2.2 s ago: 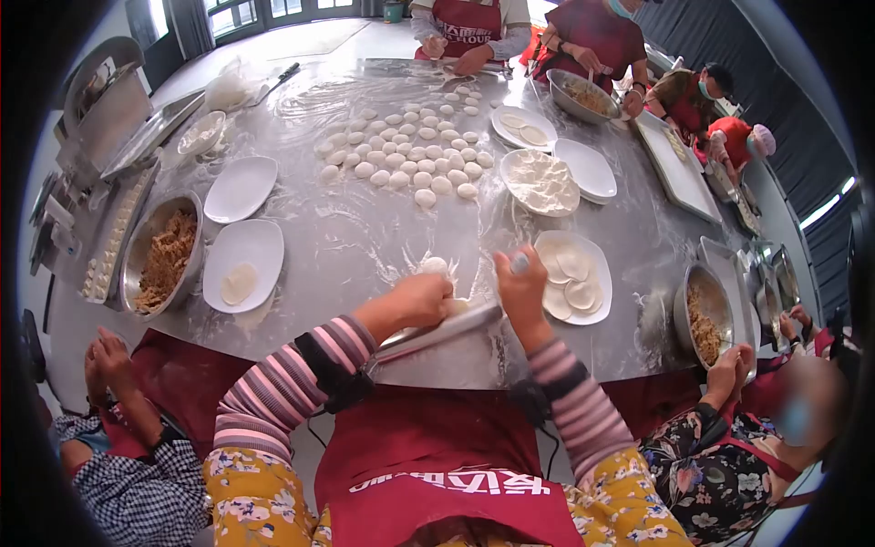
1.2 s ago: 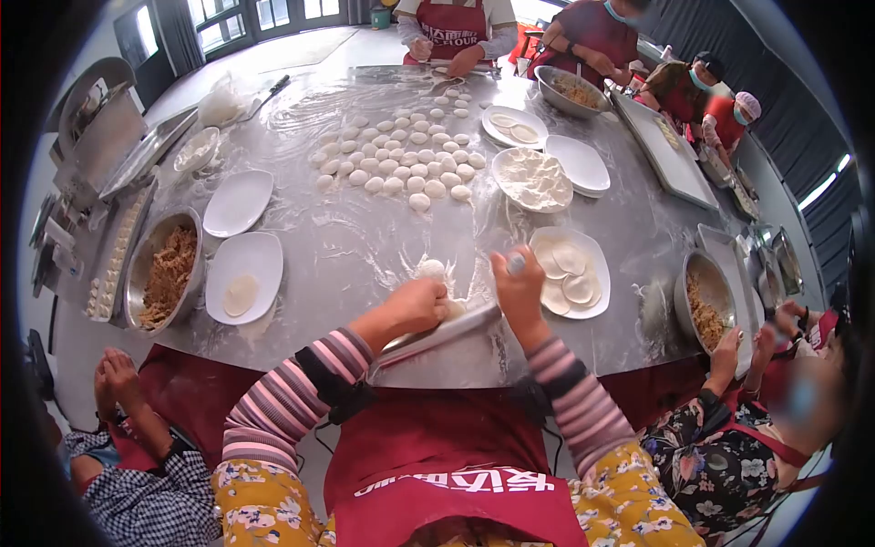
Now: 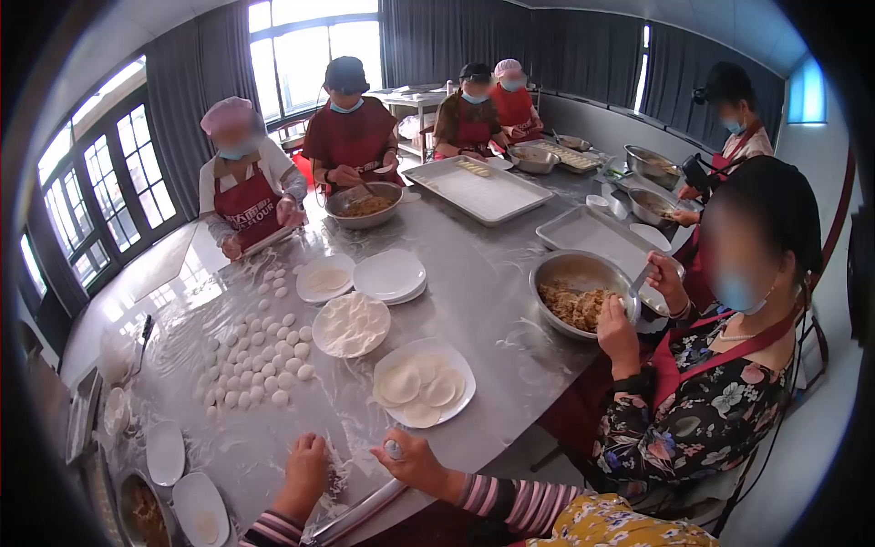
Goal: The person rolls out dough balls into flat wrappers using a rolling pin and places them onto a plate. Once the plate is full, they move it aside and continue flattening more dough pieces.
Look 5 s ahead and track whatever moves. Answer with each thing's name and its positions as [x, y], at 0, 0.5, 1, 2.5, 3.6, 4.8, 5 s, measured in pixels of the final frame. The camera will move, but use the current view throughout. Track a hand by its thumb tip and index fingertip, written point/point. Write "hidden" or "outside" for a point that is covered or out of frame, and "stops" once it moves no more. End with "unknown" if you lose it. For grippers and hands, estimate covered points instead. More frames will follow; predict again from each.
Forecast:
metal rolling pin with upright handle: [364, 510] [359, 481] [359, 481] [359, 481] [359, 481] [356, 499] [350, 494]
white plate with pile of wrappers: [424, 383] [424, 383] [427, 375] [482, 251] hidden hidden hidden
white squarish plate: hidden hidden [465, 144] [465, 144] [405, 375] [440, 393] [440, 393]
left hand: [325, 453]/[322, 444] [321, 484]/[312, 479] [326, 488]/[318, 480] [327, 487]/[322, 478] [324, 485]/[318, 473] [343, 477]/[340, 475] [342, 472]/[341, 470]
right hand: [373, 450]/[387, 444] [452, 432]/[451, 430] [456, 399]/[452, 398] [497, 268]/[493, 264] [455, 410]/[453, 407] [355, 430]/[366, 429] [347, 427]/[359, 425]

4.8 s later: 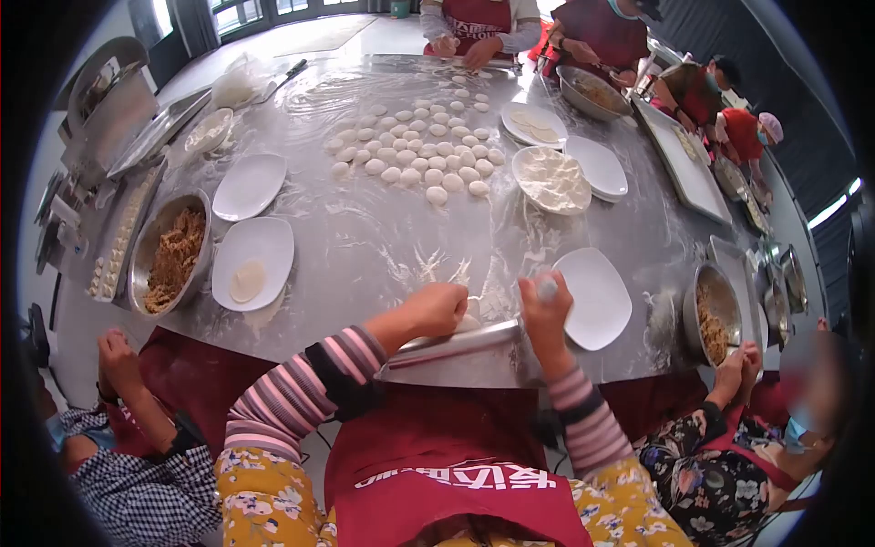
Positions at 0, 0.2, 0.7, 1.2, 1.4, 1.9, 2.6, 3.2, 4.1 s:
metal rolling pin with upright handle: [458, 343] [457, 335] [460, 346] [461, 358] [458, 331] [462, 326] [460, 352] [462, 360] [458, 364]
dough piece: [466, 324] [465, 313] [466, 321] [468, 324] [469, 308] [471, 305] [470, 325] [586, 291] [586, 291]
bunch of dough balls: [407, 156] [407, 156] [407, 156] [407, 156] [407, 156] [407, 156] [407, 156] [408, 165] [450, 249]
left hand: [458, 312]/[455, 309] [460, 307]/[459, 304] [462, 310]/[458, 310] [460, 314]/[458, 312] [465, 314]/[462, 309] [470, 308]/[465, 307] [473, 311]/[466, 309] [354, 139]/[337, 132] [434, 192]/[424, 170]
right hand: [522, 277]/[535, 284] [517, 269]/[531, 275] [523, 288]/[538, 293] [530, 294]/[544, 302] [518, 268]/[533, 276] [512, 260]/[527, 267] [528, 301]/[543, 306] [526, 330]/[540, 322] [530, 327]/[543, 332]

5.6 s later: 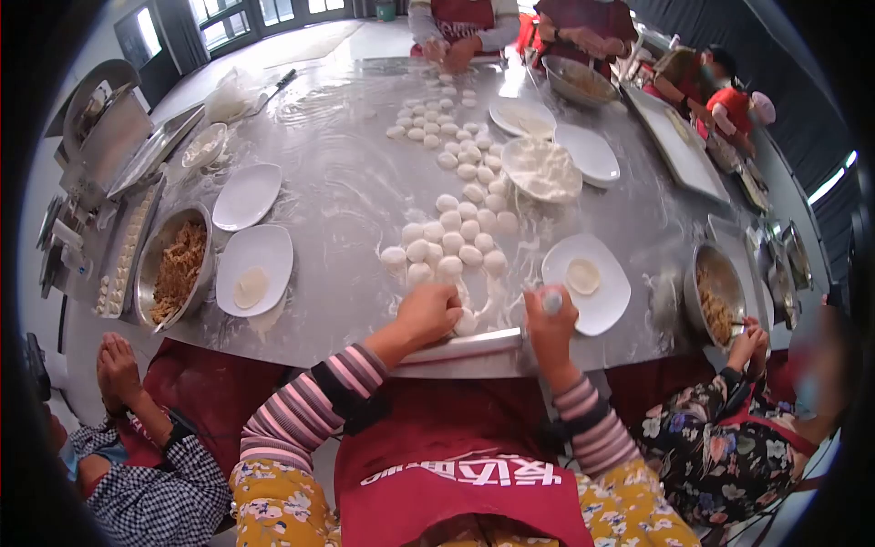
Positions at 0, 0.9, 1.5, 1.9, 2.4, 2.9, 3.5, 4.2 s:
metal rolling pin with upright handle: [463, 347] [461, 350] [460, 326] [464, 338] [468, 329] [460, 326] [477, 360] [463, 330]
dough piece: [465, 323] [471, 320] [473, 302] [474, 311] [476, 307] [472, 303] [588, 279] [588, 279]
left hand: [459, 312]/[454, 311] [458, 315]/[453, 315] [463, 301]/[460, 301] [462, 314]/[460, 308] [465, 314]/[461, 309] [461, 306]/[460, 304] [522, 257]/[524, 245] [461, 308]/[459, 303]
right hand: [524, 286]/[537, 295] [524, 289]/[537, 294] [508, 256]/[524, 263] [516, 271]/[530, 276] [515, 266]/[530, 271] [511, 261]/[525, 270] [531, 329]/[548, 335] [518, 269]/[530, 276]

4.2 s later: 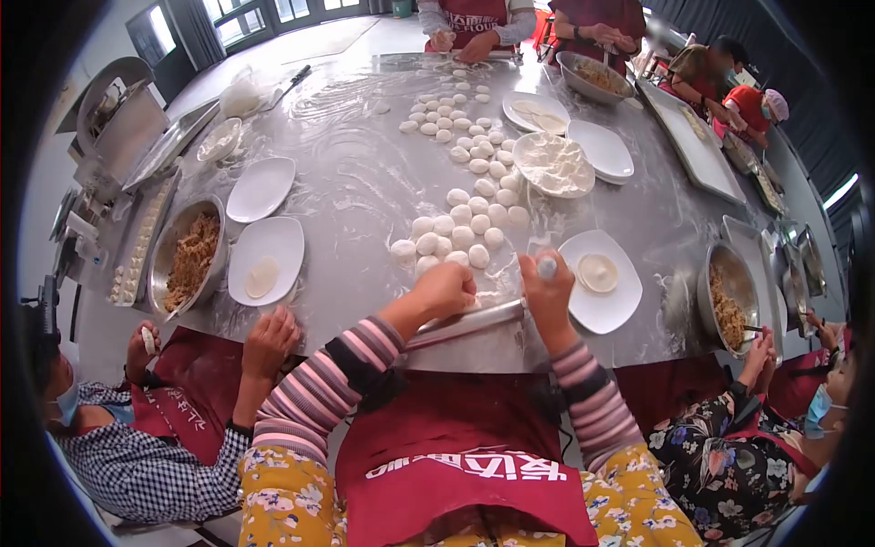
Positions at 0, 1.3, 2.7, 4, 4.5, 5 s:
metal rolling pin with upright handle: [468, 324] [471, 317] [472, 311] [481, 346] [476, 329] [468, 329]
dough piece: [472, 305] [481, 298] [598, 273] hidden hidden hidden
dough piece: hidden hidden [484, 291] [602, 276] stops
dough piece: hidden hidden hidden [495, 236] [466, 313] [474, 310]
left hand: [467, 302]/[466, 297] [477, 299]/[475, 299] [478, 294]/[474, 291] [482, 264]/[491, 251] [477, 310]/[471, 303] [474, 302]/[471, 301]
right hand: [524, 264]/[536, 272] [521, 256]/[531, 263] [514, 243]/[528, 251] [539, 307]/[552, 308] [524, 278]/[536, 284] [523, 274]/[537, 282]

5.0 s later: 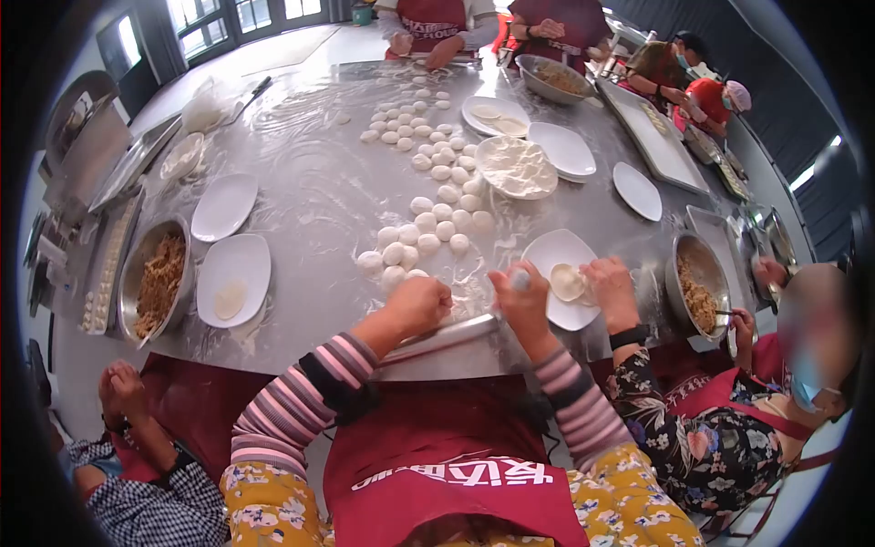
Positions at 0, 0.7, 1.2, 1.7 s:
dough piece: [446, 317] [450, 314] [452, 302] [460, 303]
right hand: [492, 277]/[507, 285] [496, 267]/[512, 271] [487, 254]/[503, 258] [491, 263]/[507, 263]

